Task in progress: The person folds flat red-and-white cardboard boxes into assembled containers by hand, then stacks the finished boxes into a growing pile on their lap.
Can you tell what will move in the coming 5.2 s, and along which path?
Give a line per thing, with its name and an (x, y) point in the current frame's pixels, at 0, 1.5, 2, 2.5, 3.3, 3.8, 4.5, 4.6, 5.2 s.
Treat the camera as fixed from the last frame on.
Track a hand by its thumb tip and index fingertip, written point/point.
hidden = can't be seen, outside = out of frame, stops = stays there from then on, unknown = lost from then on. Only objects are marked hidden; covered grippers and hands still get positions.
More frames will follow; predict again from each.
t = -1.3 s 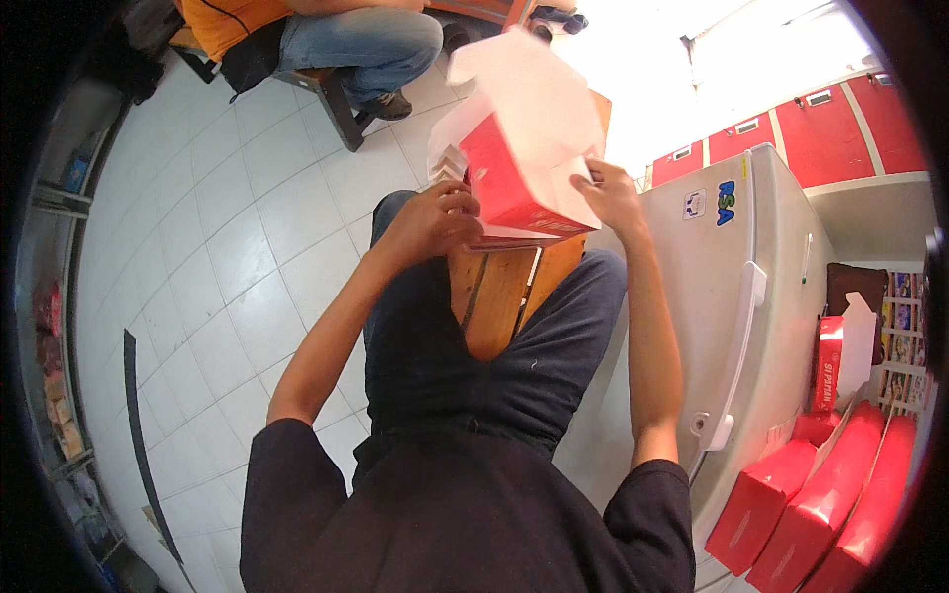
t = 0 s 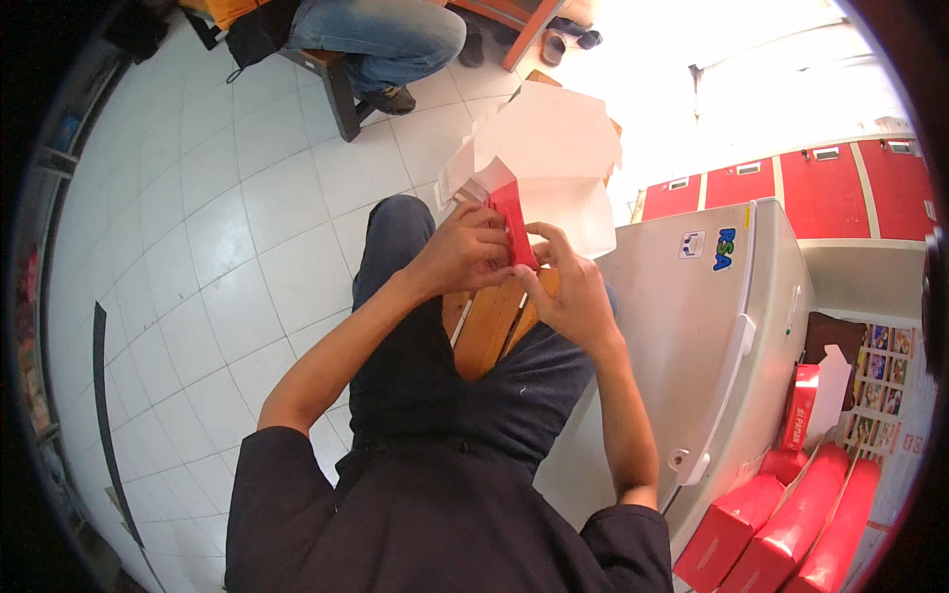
red-and-white cardboard box: (552, 200) (538, 207) (568, 200) (574, 187) (594, 190) (597, 186) (593, 186) (608, 194) (608, 194)
left hand: (510, 273)/(499, 261) (511, 261)/(498, 200) (486, 157)/(469, 148) (502, 125)/(490, 124) (498, 133)/(489, 132) (494, 132)/(485, 132) (479, 138)/(469, 130) (471, 148)/(469, 141) (452, 222)/(452, 206)
right hand: (526, 267)/(533, 233) (493, 223)/(506, 217) (604, 172)/(599, 170) (604, 177)/(600, 177) (600, 186)/(595, 186) (595, 178)/(592, 183) (588, 194)/(574, 194) (584, 228)/(581, 232) (535, 261)/(535, 259)

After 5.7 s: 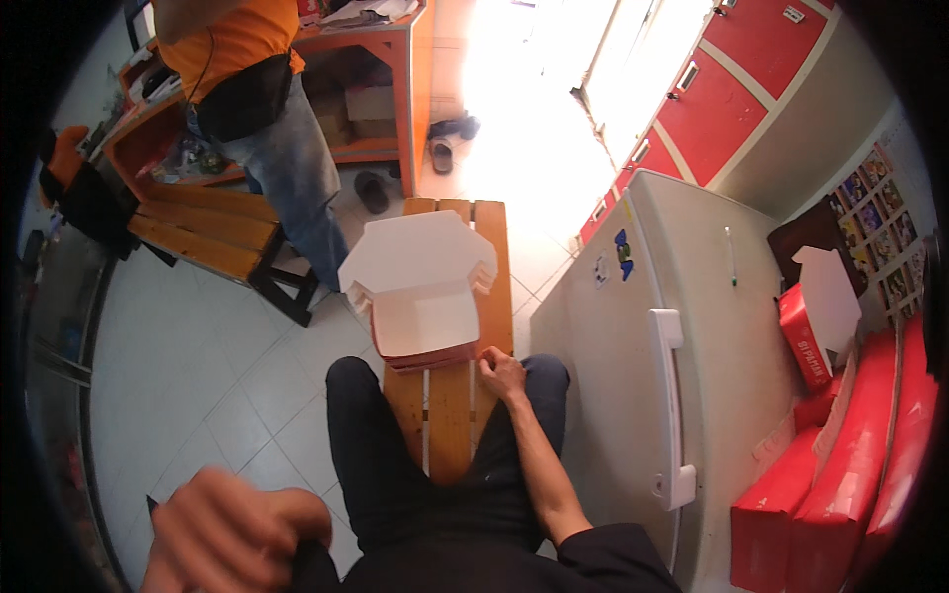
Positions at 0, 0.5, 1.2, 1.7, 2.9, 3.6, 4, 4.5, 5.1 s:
red-and-white cardboard box: (423, 296) (423, 296) (423, 296) (423, 296) (423, 296) (434, 351) (394, 365) (304, 399) (322, 442)
stack of nested red-and-white boxes: (429, 353) (429, 353) (429, 353) (429, 353) (429, 353) (428, 363) (393, 376) (338, 386) (364, 426)
stack of nested red-and-white boxes: hidden (423, 154) (423, 154) (423, 154) (423, 154) (436, 201) (450, 202) (419, 256) (402, 273)
right hand: (482, 359)/(482, 356) (480, 357)/(480, 355) (477, 359)/(478, 357) (477, 357)/(480, 356) (585, 240)/(556, 238) (562, 225)/(569, 218) (576, 187)/(578, 180) (511, 166)/(508, 147) (411, 192)/(403, 169)

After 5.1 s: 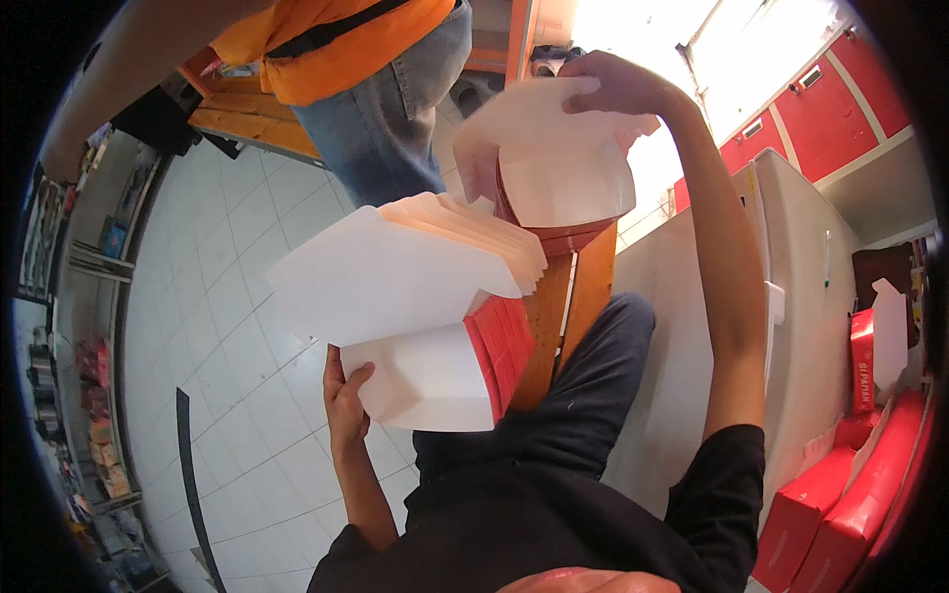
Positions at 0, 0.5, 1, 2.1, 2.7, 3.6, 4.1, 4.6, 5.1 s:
red-and-white cardboard box: (412, 344) (454, 339) (745, 102) (697, 50) (664, 71) (622, 78) (627, 94) (658, 85) (685, 99)
stack of nested red-and-white boxes: (467, 334) (520, 324) (715, 176) (596, 97) (598, 125) (567, 138) (570, 150) (591, 149) (620, 129)
stack of nested red-and-white boxes: (552, 181) (577, 108) (577, 108) (577, 108) (557, 260) (554, 256) (557, 249) (549, 248) (527, 237)
left hand: (369, 367)/(342, 330) (387, 348)/(362, 307) (631, 266)/(540, 134) (521, 217)/(532, 200) (530, 228)/(529, 219) (541, 234)/(529, 221) (540, 230)/(524, 203) (550, 230)/(525, 185) (563, 239)/(535, 179)
right hand: (567, 104)/(557, 79) (711, 216)/(692, 150) (723, 223)/(754, 187) (690, 107)/(682, 84) (683, 121)/(688, 102) (668, 101)/(667, 80) (669, 112)/(666, 91) (612, 151)/(596, 115) (575, 225)/(532, 167)

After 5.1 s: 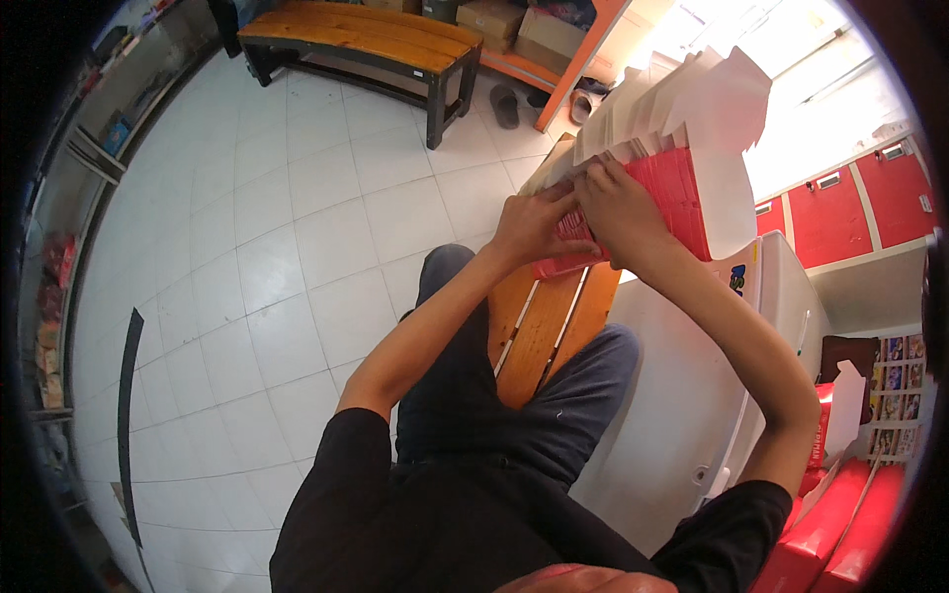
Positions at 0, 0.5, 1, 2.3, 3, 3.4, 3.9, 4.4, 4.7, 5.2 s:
red-and-white cardboard box: (724, 170) (713, 161) (692, 160) (612, 130) (672, 148) (670, 149) (660, 153) (694, 302) hidden hidden
stack of nested red-and-white boxes: (664, 178) (659, 182) (641, 195) (582, 196) (648, 206) (647, 211) (625, 210) (613, 297) (674, 399) (607, 313)
stack of nested red-and-white boxes: (571, 245) (570, 244) (590, 256) (585, 253) (594, 252) (594, 252) (594, 252) (541, 261) (545, 280) (478, 239)
left hand: (595, 256)/(583, 197) (590, 250)/(576, 199) (672, 257)/(690, 182) (512, 186)/(500, 146) (618, 148)/(616, 106) (628, 162)/(623, 112) (479, 161)/(482, 144) (512, 225)/(517, 220) (471, 218)/(495, 214) (409, 212)/(410, 208)
right hand: (605, 248)/(585, 185) (594, 248)/(551, 184) (744, 229)/(731, 209) (678, 235)/(655, 199) (715, 209)/(712, 173) (717, 214)/(709, 179) (707, 227)/(715, 188) (727, 345)/(731, 322) unknown

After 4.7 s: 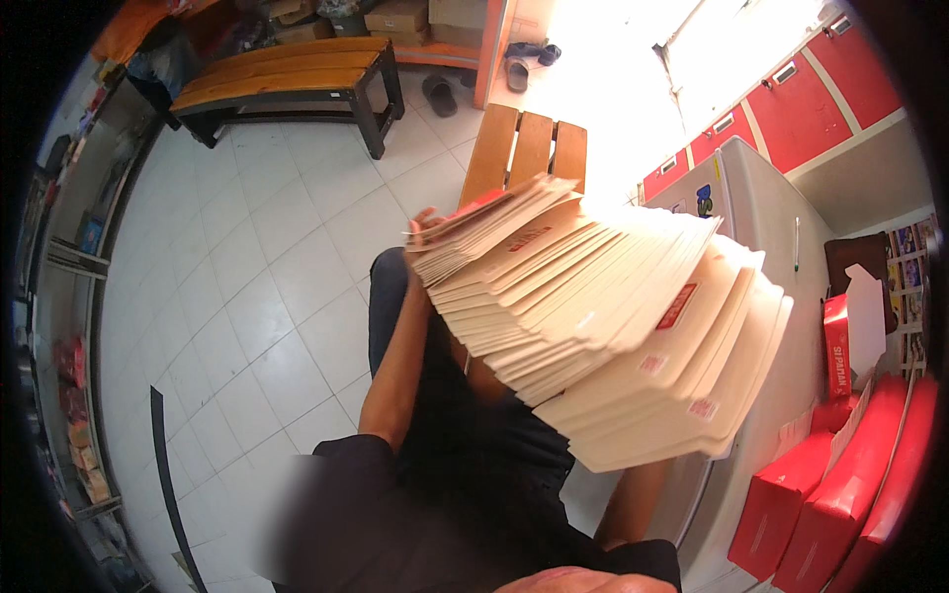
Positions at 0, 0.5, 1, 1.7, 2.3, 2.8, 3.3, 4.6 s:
stack of nested red-and-white boxes: (667, 348) (580, 274) (570, 279) (553, 273) (580, 273) (582, 272) stops
stack of nested red-and-white boxes: (497, 259) (427, 237) (423, 229) (416, 221) (451, 224) stops
left hand: (406, 221)/(431, 209) (352, 232)/(355, 227) (343, 217)/(361, 215) (337, 212)/(360, 205) (341, 212)/(364, 207) stops

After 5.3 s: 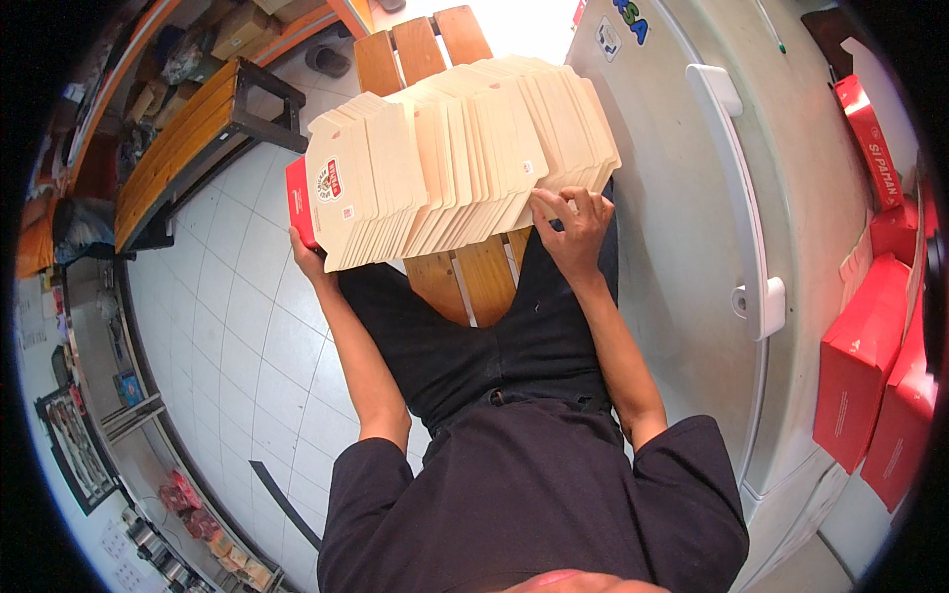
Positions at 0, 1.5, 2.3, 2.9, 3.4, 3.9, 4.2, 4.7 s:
right hand: (538, 206)/(538, 195) (515, 209)/(539, 196) (514, 219)/(504, 209) (492, 212)/(508, 210) (495, 215)/(480, 210) (466, 218)/(481, 214) (471, 214)/(478, 207) (468, 219)/(452, 213)

